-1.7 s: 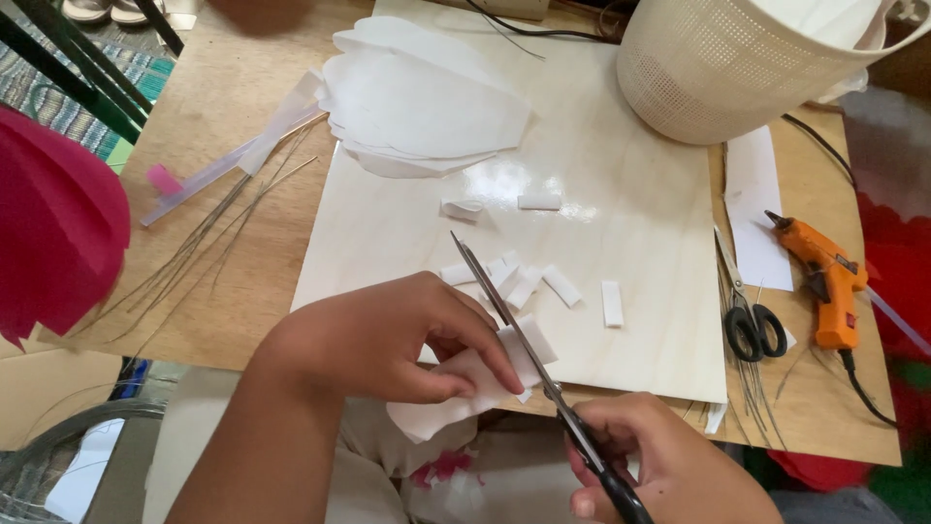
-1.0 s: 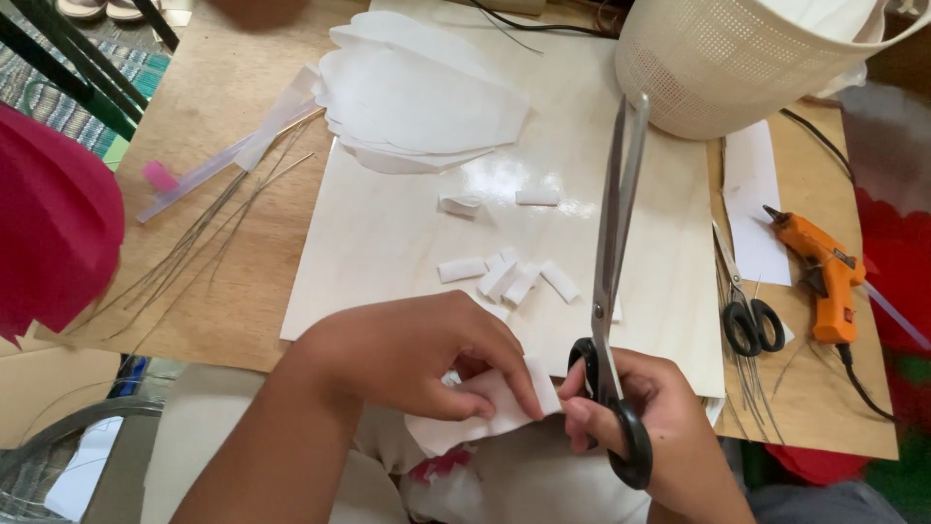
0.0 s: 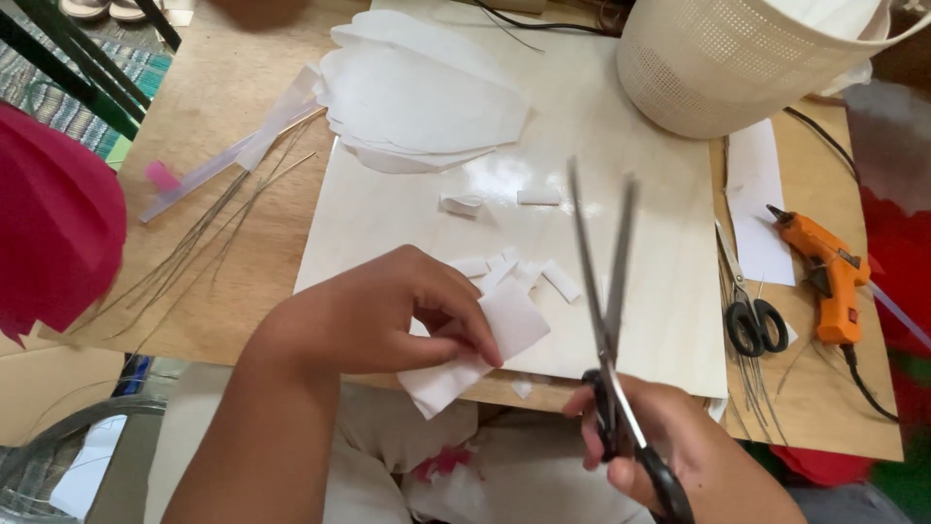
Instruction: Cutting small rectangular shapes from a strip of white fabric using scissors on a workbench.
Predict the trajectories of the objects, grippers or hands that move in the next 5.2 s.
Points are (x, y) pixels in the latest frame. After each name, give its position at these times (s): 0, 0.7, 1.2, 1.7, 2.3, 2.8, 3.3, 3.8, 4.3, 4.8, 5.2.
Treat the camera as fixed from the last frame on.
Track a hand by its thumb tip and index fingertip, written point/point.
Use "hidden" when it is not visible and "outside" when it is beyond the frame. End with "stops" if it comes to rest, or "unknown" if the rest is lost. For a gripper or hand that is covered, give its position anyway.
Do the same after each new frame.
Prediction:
large black-handled scissors: (607, 360) (556, 393) (556, 394) (551, 390) (559, 366) (593, 324) (612, 320) (553, 398) stops
folded white fabric strip: (471, 354) (468, 368) (465, 367) (468, 378) (461, 389) (505, 433) (517, 382) (489, 355) (493, 361) (489, 362) (485, 359)
left hand: (473, 352)/(498, 365) (463, 359)/(500, 379) (454, 358)/(496, 377) (470, 375)/(499, 395) (476, 381)/(502, 395) (524, 430)/(538, 453) (499, 400)/(517, 418) (466, 365)/(494, 382) (464, 368)/(495, 391) (454, 367)/(491, 393) (458, 368)/(487, 392)
right hand: (608, 453)/(561, 420) (558, 485)/(577, 483) (555, 499)/(600, 494) (552, 493)/(591, 488) (550, 463)/(576, 459) (553, 408)/(569, 421) (583, 410)/(577, 402) (554, 498)/(568, 487) (558, 498)/(573, 488) (561, 506)/(590, 496) (556, 508)/(607, 494)

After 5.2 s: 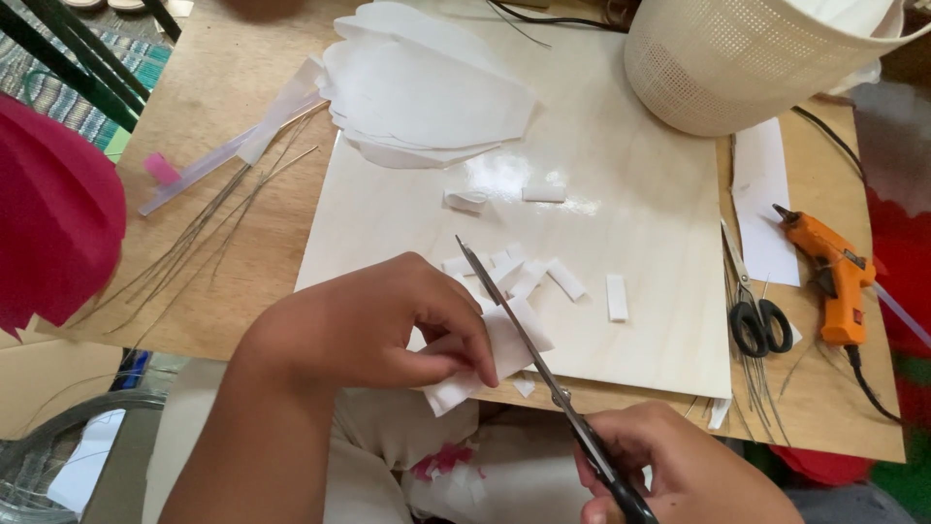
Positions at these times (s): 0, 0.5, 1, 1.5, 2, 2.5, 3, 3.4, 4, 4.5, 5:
large black-handled scissors: (560, 397) (559, 393) (558, 383) (551, 403) (547, 396) (556, 390) (554, 389) (549, 385) (569, 335) (624, 310) (623, 312)
folded white fabric strip: (489, 357) (493, 364) (489, 373) (478, 364) (474, 364) (491, 342) (486, 345) (491, 364) (503, 370) (540, 404) (544, 362)
left hand: (462, 365)/(491, 389) (459, 372)/(492, 397) (468, 374)/(501, 398) (460, 358)/(497, 378) (459, 352)/(492, 381) (442, 340)/(496, 361) (447, 340)/(494, 361) (464, 356)/(501, 386) (476, 358)/(517, 385) (531, 406)/(553, 418) (505, 369)/(531, 388)
right hand: (558, 506)/(609, 492) (559, 507)/(601, 493) (565, 494)/(596, 485) (557, 504)/(539, 478) (551, 503)/(586, 490) (555, 492)/(602, 490) (551, 502)/(608, 485) (552, 490)/(592, 486) (548, 418)/(554, 418) (578, 391)/(588, 406) (580, 401)/(591, 403)

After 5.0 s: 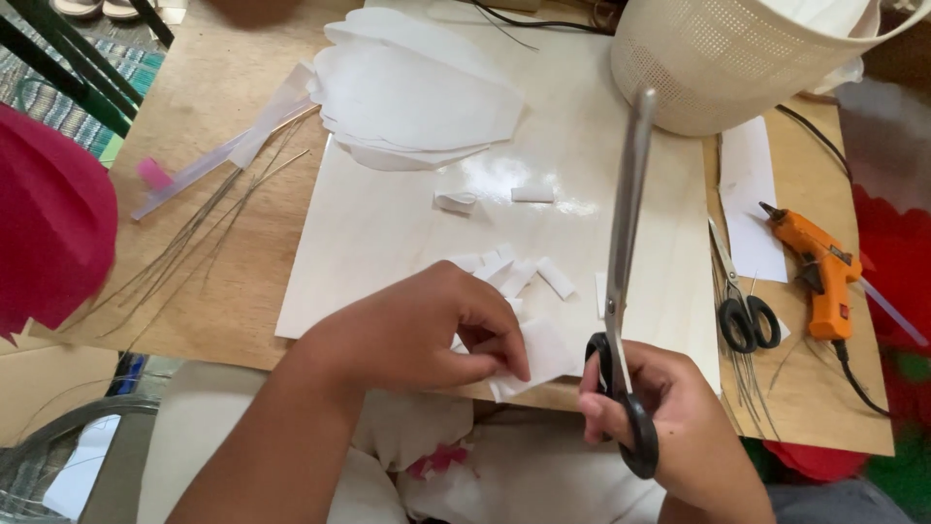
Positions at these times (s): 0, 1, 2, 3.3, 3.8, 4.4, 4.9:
large black-handled scissors: (614, 309) (549, 382) (541, 375) (535, 370) (554, 343) (634, 298) (699, 290)
folded white fabric strip: (535, 358) (505, 333) (503, 341) (509, 358) (512, 356) (555, 364) (597, 326)
left hand: (497, 365)/(523, 384) (464, 339)/(500, 354) (462, 346)/(498, 368) (467, 358)/(500, 383) (463, 352)/(501, 377) (522, 378)/(536, 391) (563, 331)/(584, 330)
right hand: (572, 397)/(583, 399) (543, 474)/(587, 476) (537, 478)/(577, 470) (529, 458)/(559, 463) (547, 436)/(552, 436) (569, 370)/(574, 376) (608, 340)/(615, 340)

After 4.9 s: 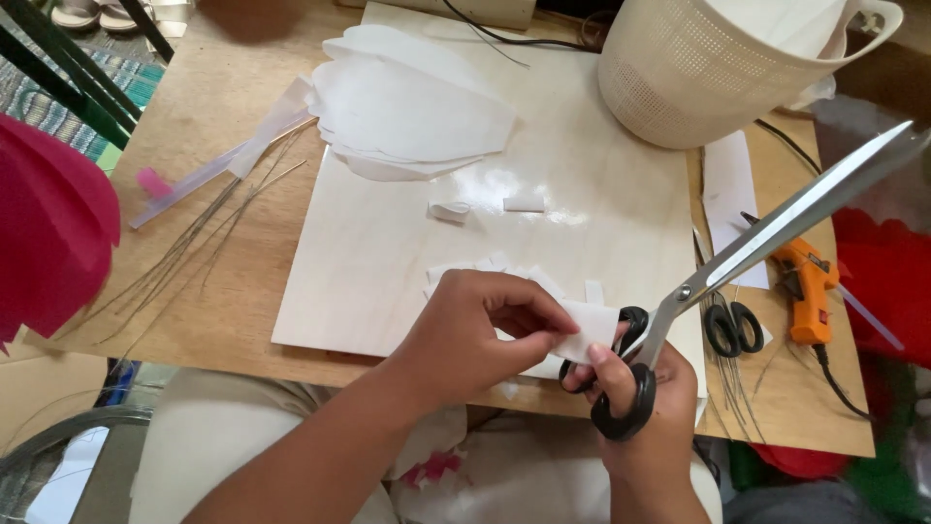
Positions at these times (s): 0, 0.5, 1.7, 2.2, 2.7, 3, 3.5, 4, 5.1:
large black-handled scissors: (682, 295) (537, 353) (530, 341) (537, 328) (540, 331) (559, 321) (523, 344) stops
folded white fabric strip: (585, 330) (497, 232) (520, 258) (529, 273) (528, 285) (531, 286) (521, 261) stops
left hand: (553, 335)/(573, 334) (478, 246)/(486, 231) (497, 272)/(516, 256) (505, 284)/(529, 273) (510, 292)/(530, 284) (516, 293)/(536, 286) (512, 273)/(520, 248) (516, 279)/(524, 241) (509, 269)/(474, 243)
right hand: (597, 345)/(603, 345) (522, 436)/(498, 414) (507, 419)/(507, 432) (511, 419)/(512, 425) (518, 413)/(516, 423) (531, 388)/(518, 402) (505, 428)/(492, 429) (503, 423)/(492, 428) (488, 423)/(498, 437)

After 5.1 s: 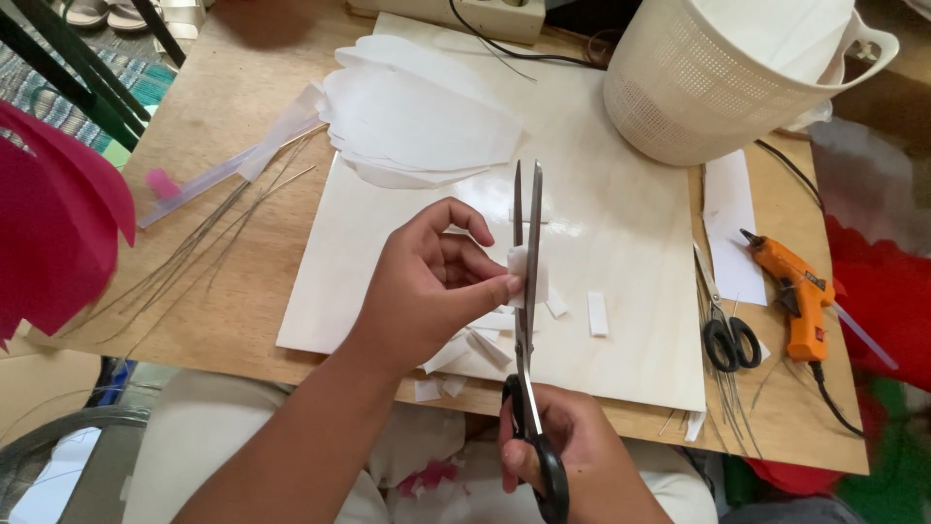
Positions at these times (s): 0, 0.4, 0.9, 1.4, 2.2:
folded white fabric strip: (525, 275) (522, 274) (522, 286) (528, 299) (518, 297)
left hand: (518, 279)/(484, 252) (518, 260)/(506, 263) (524, 269)/(513, 274) (535, 281)/(522, 287) (525, 280)/(515, 282)
right hand: (493, 432)/(501, 445) (491, 433)/(503, 442) (506, 430)/(500, 438) (513, 422)/(499, 436) (509, 413)/(504, 430)

